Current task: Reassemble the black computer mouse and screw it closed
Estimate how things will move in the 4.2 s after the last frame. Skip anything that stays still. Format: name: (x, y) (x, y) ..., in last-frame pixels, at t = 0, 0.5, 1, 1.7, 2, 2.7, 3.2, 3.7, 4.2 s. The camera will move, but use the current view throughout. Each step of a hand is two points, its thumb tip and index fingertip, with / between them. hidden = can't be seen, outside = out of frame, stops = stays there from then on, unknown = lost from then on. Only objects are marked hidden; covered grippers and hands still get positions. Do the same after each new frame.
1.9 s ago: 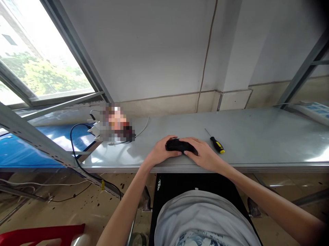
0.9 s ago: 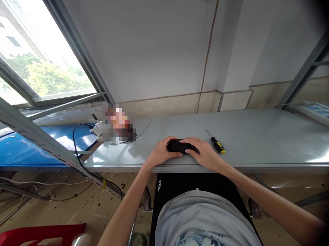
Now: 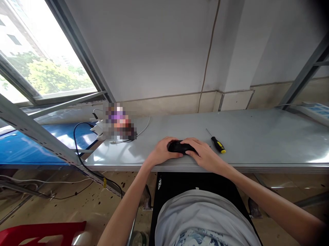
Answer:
black mouse top shell: (182, 146) (182, 146) (183, 140) (197, 130) (200, 132) stops
left hand: (183, 155)/(180, 142) (183, 155)/(180, 141) (182, 147)/(177, 132) (196, 128)/(194, 121) (197, 129)/(196, 125) (182, 132)/(185, 130) (176, 146)/(179, 143) stops
right hand: (189, 151)/(180, 145) (188, 151)/(181, 143) (189, 147)/(183, 136) (199, 136)/(196, 127) (200, 136)/(200, 129) (195, 141)/(192, 137) (186, 153)/(181, 146) (184, 153)/(178, 145) (183, 152)/(179, 144)

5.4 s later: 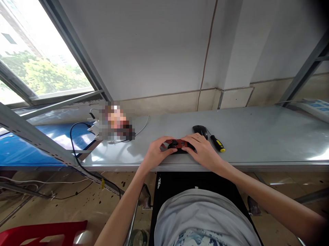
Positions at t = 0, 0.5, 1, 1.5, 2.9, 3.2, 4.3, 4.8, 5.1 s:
left hand: (177, 149)/(176, 141) (175, 144)/(176, 144) (175, 144)/(174, 149) (172, 142)/(174, 148) (177, 149)/(175, 144) (176, 148)/(175, 144) (174, 148)/(174, 143) (179, 149)/(179, 141) (182, 146)/(181, 136)
right hand: (185, 147)/(180, 142) (186, 141)/(182, 142) (186, 140)/(183, 138) (187, 141)/(182, 137) (188, 146)/(177, 147) (187, 147)/(176, 147) (185, 149)/(180, 149) (183, 151)/(181, 144) (186, 148)/(183, 142)

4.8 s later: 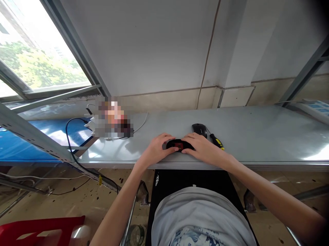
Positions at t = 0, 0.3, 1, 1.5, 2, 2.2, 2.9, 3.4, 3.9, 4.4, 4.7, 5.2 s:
black mouse top shell: (199, 131) (199, 131) (198, 130) (185, 135) (178, 141) (178, 142) stops
left hand: (178, 147)/(178, 139) (180, 145)/(180, 134) (192, 130)/(195, 126) (183, 140)/(182, 128) (177, 146)/(175, 135) (178, 148)/(175, 136) (178, 149)/(175, 139) stops
right hand: (182, 150)/(179, 142) (185, 147)/(182, 140) (196, 133)/(202, 130) (192, 142)/(185, 131) (184, 148)/(177, 139) (185, 148)/(177, 139) stops

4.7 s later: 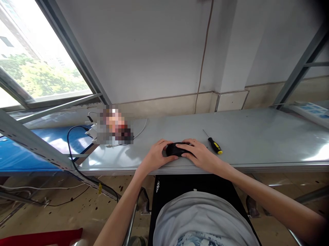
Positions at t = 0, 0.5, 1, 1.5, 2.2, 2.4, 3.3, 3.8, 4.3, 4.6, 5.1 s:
black mouse top shell: (178, 149) (179, 148) (178, 146) (180, 140) (183, 144) (183, 145) (185, 146) stops
black mouse base: (179, 153) (179, 153) (178, 148) (180, 138) (183, 142) (183, 142) (185, 144) stops
black and yellow screwdriver: (213, 144) (213, 144) (213, 144) (213, 144) (213, 144) (213, 144) (212, 141) (202, 131) (200, 132) (201, 131) (204, 134)
left hand: (178, 157)/(175, 145) (178, 156)/(175, 145) (177, 150)/(175, 143) (177, 137)/(177, 136) (183, 151)/(178, 138) (184, 150)/(180, 139) (186, 151)/(183, 139) (191, 150)/(188, 138) stops
right hand: (184, 154)/(176, 146) (183, 154)/(177, 146) (185, 153)/(178, 142) (187, 139)/(182, 135) (194, 138)/(187, 137) (199, 137)/(193, 135) (214, 145)/(212, 142) (203, 134)/(200, 130) (201, 134)/(196, 129) (202, 132)/(198, 128) (203, 135)/(201, 131)

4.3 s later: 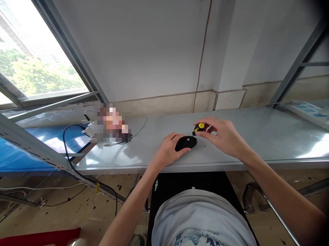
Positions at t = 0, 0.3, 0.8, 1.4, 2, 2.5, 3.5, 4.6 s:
black and yellow screwdriver: (198, 129) (199, 128) (203, 132) (208, 131) (208, 124) hidden (192, 134) (201, 127)
left hand: (189, 149)/(187, 137) (189, 149)/(187, 136) (189, 148)/(187, 137) (175, 136)/(176, 133) (186, 144)/(186, 136) (183, 142)/(184, 140) (182, 143)/(182, 142) (180, 150)/(176, 135)
right hand: (199, 132)/(194, 127) (200, 130)/(197, 126) (201, 133)/(199, 129) (205, 131)/(204, 127) (211, 125)/(205, 115) (198, 134)/(193, 125) (196, 138)/(191, 130) (204, 129)/(199, 122)

